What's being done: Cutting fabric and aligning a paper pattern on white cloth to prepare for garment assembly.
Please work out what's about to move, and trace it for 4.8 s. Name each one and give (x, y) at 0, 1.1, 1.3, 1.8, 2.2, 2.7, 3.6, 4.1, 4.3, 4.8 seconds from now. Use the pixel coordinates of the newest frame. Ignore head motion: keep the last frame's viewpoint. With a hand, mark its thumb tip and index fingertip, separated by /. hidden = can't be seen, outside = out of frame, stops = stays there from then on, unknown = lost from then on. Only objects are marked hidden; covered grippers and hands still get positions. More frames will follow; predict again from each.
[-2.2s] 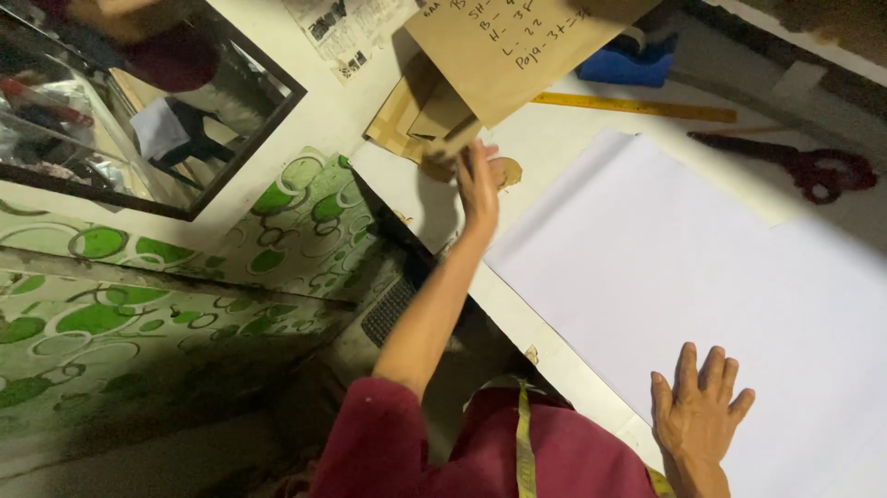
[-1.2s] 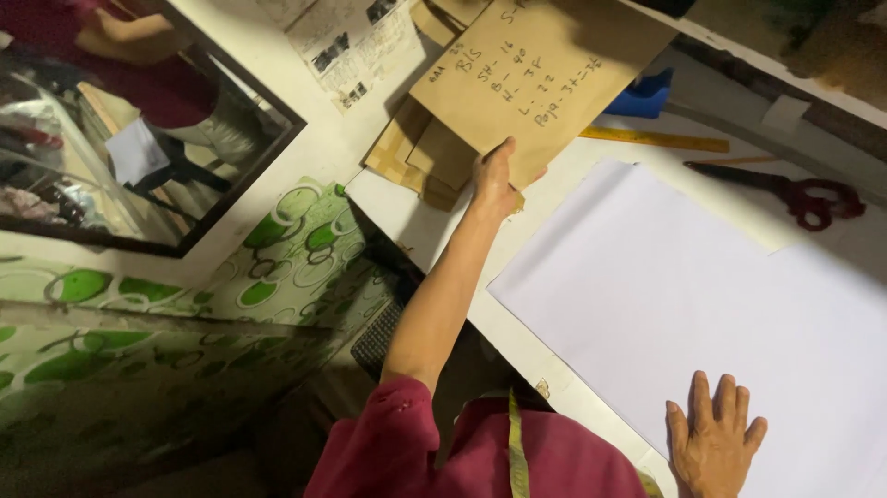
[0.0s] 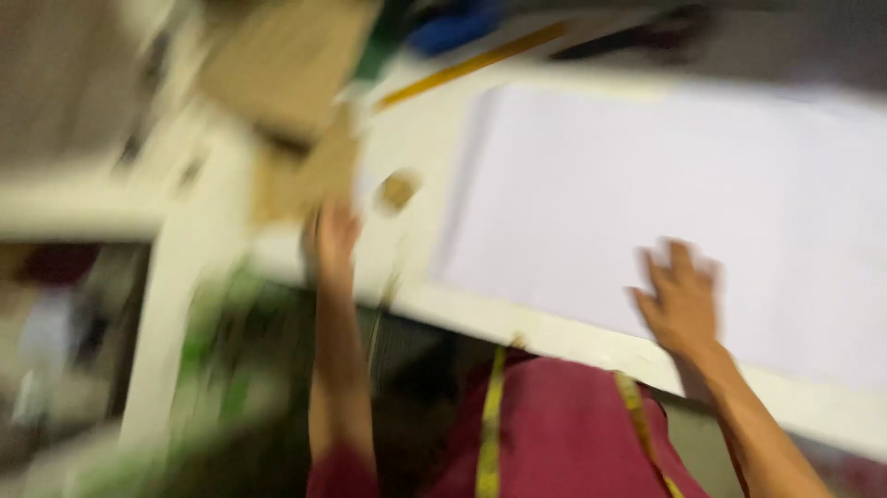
brown paper school uniform pattern: hidden outside outside outside outside (740, 219) (642, 232) (637, 233) (639, 233) (658, 191)
left hand: (331, 210)/(330, 204) (832, 289)/(836, 271) outside outside outside (671, 213)/(669, 218) (575, 240)/(573, 245) (562, 249)/(556, 254) (565, 248)/(553, 255) (503, 219)/(483, 228)
right hand: (635, 292)/(645, 253) outside outside outside outside outside (668, 270)/(734, 231) (671, 259)/(739, 222) (692, 255)/(751, 224) (769, 250)/(781, 228)

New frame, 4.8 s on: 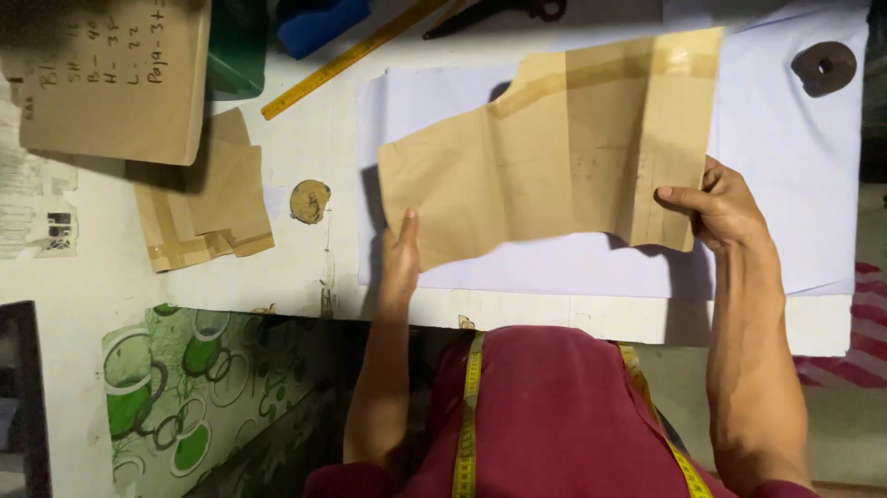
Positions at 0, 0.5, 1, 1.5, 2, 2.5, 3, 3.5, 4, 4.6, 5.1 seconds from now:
brown paper school uniform pattern: (554, 155) (478, 160) (459, 135) (564, 157) (580, 150) (578, 154) (574, 204) (557, 207) (547, 209) (535, 210) (527, 209)
left hand: (411, 210)/(399, 221) (300, 214)/(292, 220) (484, 217)/(459, 186) (588, 245)/(581, 192) (496, 168)/(488, 121) (427, 122)/(427, 129) (403, 219)/(395, 213) (389, 235)/(367, 253) (390, 238)/(368, 258) (380, 235)/(376, 241) (373, 236)/(369, 243)
right hand: (660, 195)/(668, 171) (635, 170)/(661, 174) (625, 188)/(594, 180) (675, 209)/(679, 217) (684, 227)/(695, 239) (697, 211)/(709, 220) (732, 207)/(747, 206) (707, 204)/(710, 211) (677, 219)/(712, 198) (518, 253)/(532, 210) (640, 228)/(667, 195)

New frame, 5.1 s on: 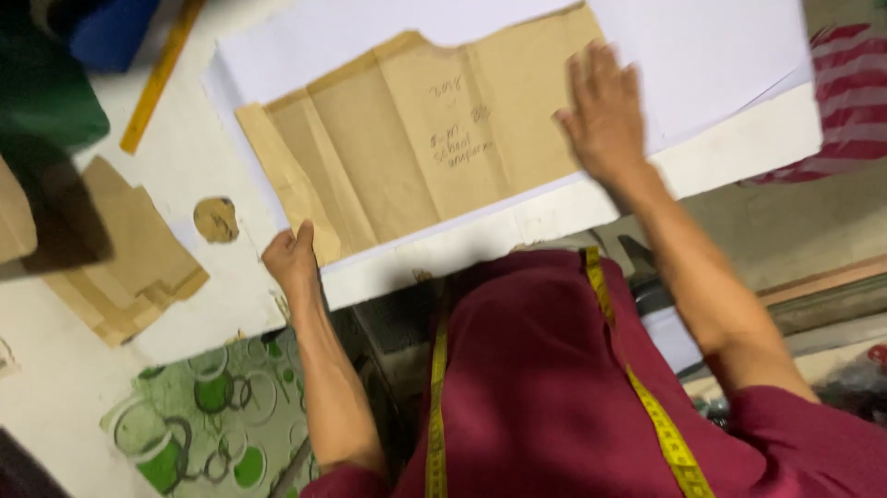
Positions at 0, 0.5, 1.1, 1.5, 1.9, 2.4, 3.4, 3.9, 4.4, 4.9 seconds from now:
brown paper school uniform pattern: (437, 138) (437, 132) (451, 133) (452, 132) (452, 140) (446, 139) (445, 142) (459, 132) (449, 145) (449, 149)
left hand: (304, 230)/(304, 238) (316, 226)/(293, 257) (316, 230)/(289, 260) (317, 233)/(288, 262) (321, 237)/(295, 265) (320, 235)/(298, 262) (319, 241)/(314, 248) (321, 238)/(299, 262) (321, 240)/(291, 267) (326, 238)/(292, 266)
right hand: (556, 111)/(571, 60) (594, 135)/(637, 134) (601, 136)/(624, 150) (606, 134)/(627, 144) (621, 144)/(634, 157) (619, 145)/(634, 158) (625, 146)/(633, 157) (630, 142)/(650, 162) (635, 139)/(655, 152) (636, 137)/(660, 144)

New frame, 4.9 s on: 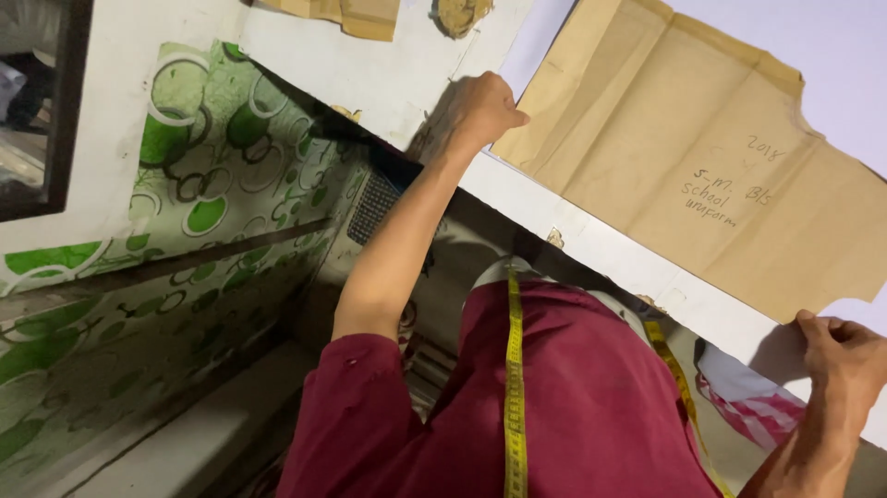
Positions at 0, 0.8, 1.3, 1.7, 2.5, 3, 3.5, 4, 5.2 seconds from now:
brown paper school uniform pattern: (707, 173) (713, 165) (704, 166) (699, 166) (708, 170) (728, 170) (687, 160) stops
left hand: (522, 121)/(492, 112) (526, 118)/(495, 119) (522, 119)/(489, 114) (521, 122)/(490, 114) (526, 121)/(502, 119) (524, 110)/(565, 90) (543, 128)/(559, 88) (546, 124)/(561, 85) (688, 227)/(718, 205)
right hand: (807, 313)/(817, 335) (805, 313)/(812, 332) (807, 317)/(814, 335) (807, 314)/(820, 334) (804, 315)/(809, 335) (803, 309)/(796, 349) (806, 312)/(795, 324) stops

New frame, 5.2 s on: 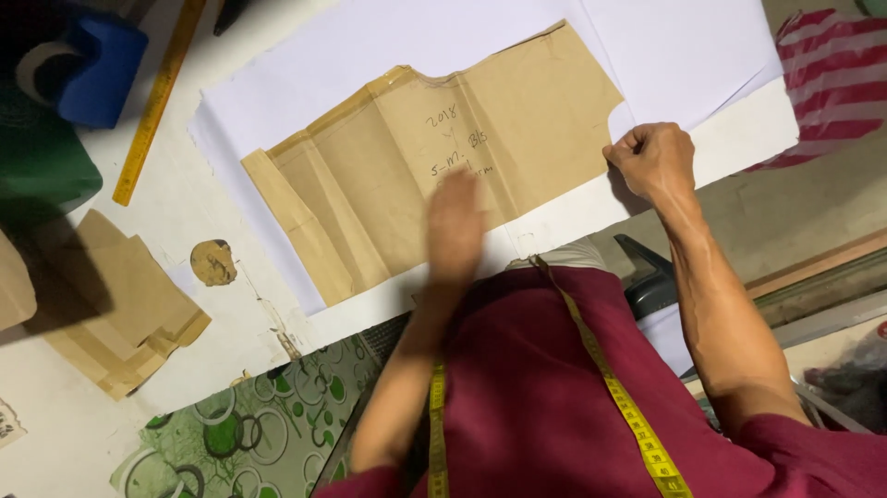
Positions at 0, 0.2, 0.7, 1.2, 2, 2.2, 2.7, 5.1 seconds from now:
dark metal ring weight: hidden hidden hidden hidden outside outside outside (549, 99)
blue tape dispenser: (90, 69) (90, 69) (90, 69) (90, 69) (90, 69) (90, 69) (90, 69) (136, 105)
left hand: (480, 206)/(474, 178) (532, 194)/(515, 148) (538, 197)/(514, 148) (534, 198)/(521, 152) (557, 185)/(540, 128) (571, 186)/(554, 117) (540, 176)/(547, 105) (489, 189)/(444, 163)
right hand: (614, 149)/(622, 161) (615, 150)/(621, 162) (613, 150)/(620, 161) (614, 153)/(621, 162) (609, 151)/(587, 119) (608, 151)/(590, 123) outside (211, 72)/(174, 26)

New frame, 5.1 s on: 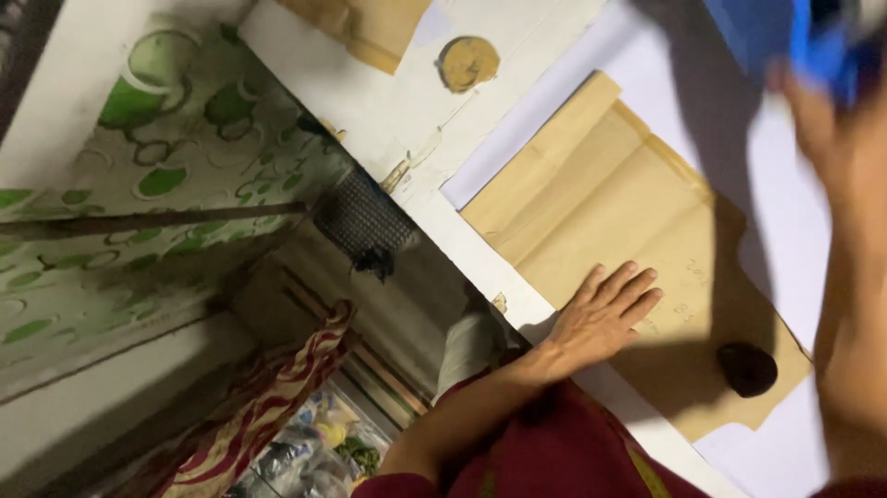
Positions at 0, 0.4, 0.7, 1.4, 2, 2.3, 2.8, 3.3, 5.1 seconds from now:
blue tape dispenser: (804, 39) outside outside hidden hidden hidden hidden hidden hidden
left hand: (637, 335)/(659, 291) (640, 331)/(659, 287) (632, 328)/(658, 290) (511, 180)/(512, 152) (535, 144)/(527, 137) (536, 131)/(527, 133) (545, 98)/(533, 103) (580, 70)/(586, 45) (519, 95)/(511, 111)
right hand: (782, 69)/(851, 22) (877, 396)/(872, 419) (857, 404)/outside (605, 308)/(651, 283) (484, 187)/(543, 160) (487, 187)/(546, 161) (492, 146)/(544, 122) (507, 148)/(547, 118) (498, 151)/(534, 115)

